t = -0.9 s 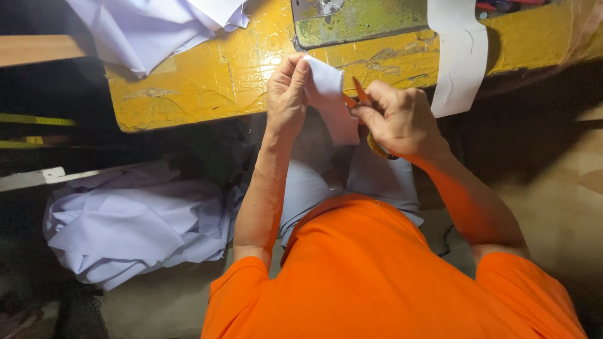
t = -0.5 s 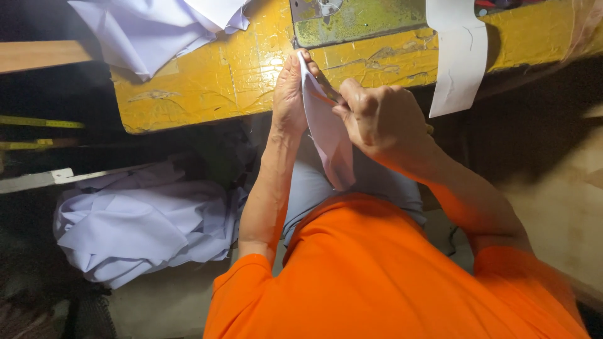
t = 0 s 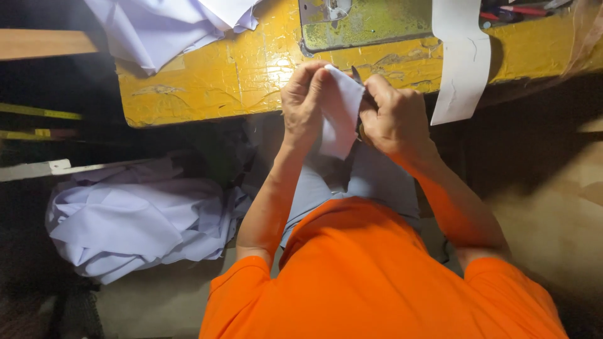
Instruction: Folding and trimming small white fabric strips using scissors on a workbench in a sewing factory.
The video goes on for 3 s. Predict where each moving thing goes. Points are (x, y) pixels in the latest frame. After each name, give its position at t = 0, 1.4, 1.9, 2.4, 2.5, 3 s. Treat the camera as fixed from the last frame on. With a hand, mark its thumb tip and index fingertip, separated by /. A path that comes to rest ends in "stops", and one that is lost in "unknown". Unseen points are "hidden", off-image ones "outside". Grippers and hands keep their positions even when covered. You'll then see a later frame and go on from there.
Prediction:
small white fabric strip: (340, 109) (341, 117) (343, 120) (345, 124) (347, 125) (343, 129)
scissors with yellow handles: (361, 102) (368, 113) stops
left hand: (324, 73)/(330, 69) (335, 91)/(339, 84) (335, 93)/(341, 86) (337, 95)/(343, 91) (337, 96)/(343, 94) (334, 101)/(339, 95)
right hand: (362, 97)/(370, 100) (362, 108)/(368, 120) (362, 110)/(372, 124) (360, 107)/(367, 121) (363, 108)/(367, 122) (366, 110)/(365, 116)

